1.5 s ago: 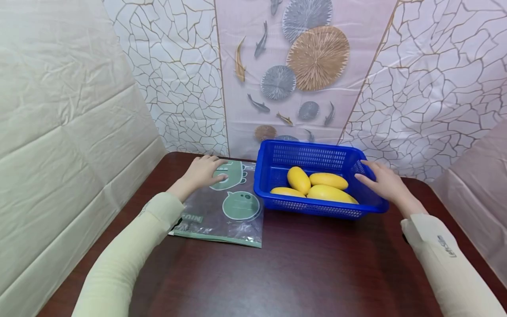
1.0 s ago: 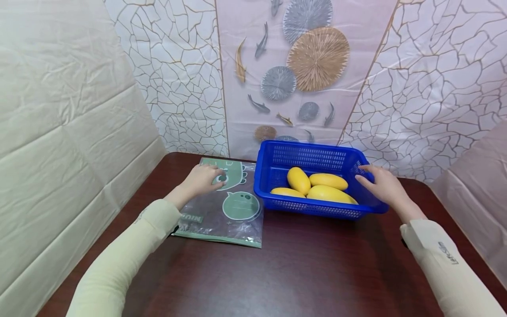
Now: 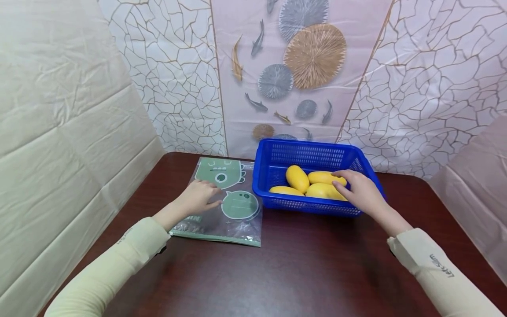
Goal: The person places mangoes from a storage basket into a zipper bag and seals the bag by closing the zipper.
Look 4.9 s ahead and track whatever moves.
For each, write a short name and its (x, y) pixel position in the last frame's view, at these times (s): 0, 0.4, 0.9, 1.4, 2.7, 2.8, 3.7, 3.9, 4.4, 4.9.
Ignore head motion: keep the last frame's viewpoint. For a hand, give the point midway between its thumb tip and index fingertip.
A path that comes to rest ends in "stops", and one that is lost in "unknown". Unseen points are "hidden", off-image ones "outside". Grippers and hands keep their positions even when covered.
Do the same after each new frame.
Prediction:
left hand: (227, 197) (230, 205) (228, 220) (226, 229) (228, 238) (228, 237) (232, 226) (232, 222) (232, 204) (235, 183)
right hand: (335, 178) (325, 186) (309, 195) (291, 209) (256, 239) (256, 242) (245, 232) (247, 230) (248, 234) (246, 240)

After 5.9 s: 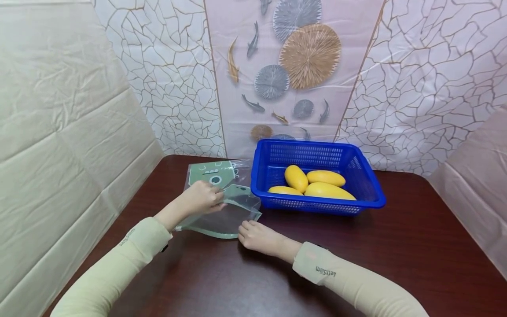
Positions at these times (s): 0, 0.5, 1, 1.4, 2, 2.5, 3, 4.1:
left hand: (226, 201) (214, 199) (219, 200) (220, 216) (224, 222) (249, 232) (248, 233) (244, 239)
right hand: (248, 231) (249, 233) (247, 234) (247, 233) (264, 213) (263, 212) (263, 215) (267, 215)

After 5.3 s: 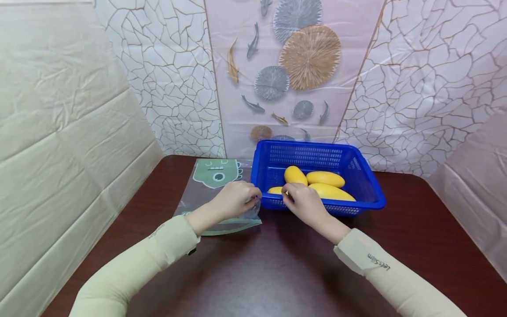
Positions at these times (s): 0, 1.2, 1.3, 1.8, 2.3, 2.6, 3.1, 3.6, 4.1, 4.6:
left hand: (264, 199) (283, 180) (284, 178) (286, 175) (289, 176) (289, 177) (289, 181) (287, 185) stops
right hand: (287, 194) (318, 182) (320, 183) (322, 186) (330, 185) (334, 187) (337, 191) (337, 191) (336, 186) (338, 191)

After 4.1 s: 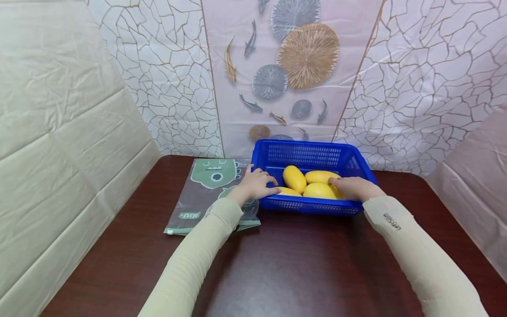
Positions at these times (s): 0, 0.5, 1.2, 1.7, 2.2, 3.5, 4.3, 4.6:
large yellow mango: (326, 194) (326, 194) (325, 192) (326, 189) (325, 186) (322, 178) (324, 174) (324, 173)
right hand: (334, 185) (337, 191) (335, 190) (333, 187) (331, 184) (329, 180) (332, 176) (333, 174)

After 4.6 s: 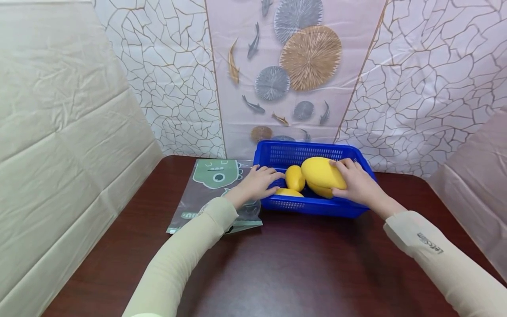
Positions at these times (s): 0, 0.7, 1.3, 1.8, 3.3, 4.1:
large yellow mango: (326, 173) (324, 173) (323, 178) (325, 183) (315, 203) (291, 227)
left hand: (287, 182) (280, 187) (273, 190) (263, 197) (227, 218) (216, 227)
right hand: (335, 175) (334, 173) (334, 178) (335, 183) (327, 203) (303, 227)

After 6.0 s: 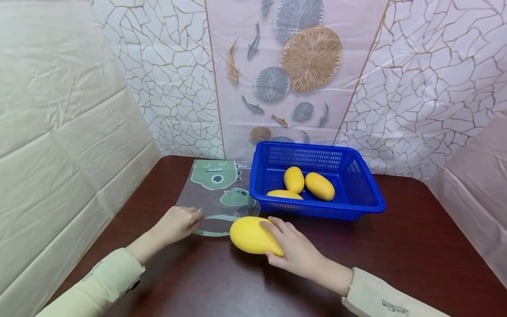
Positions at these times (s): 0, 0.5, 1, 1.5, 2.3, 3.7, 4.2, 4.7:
large yellow mango: (258, 237) (246, 236) (242, 237) (237, 238) (225, 231) (221, 203) (218, 196) (218, 198)
right hand: (267, 237) (254, 240) (249, 243) (247, 243) (226, 244) (228, 224) (229, 216) (228, 235)

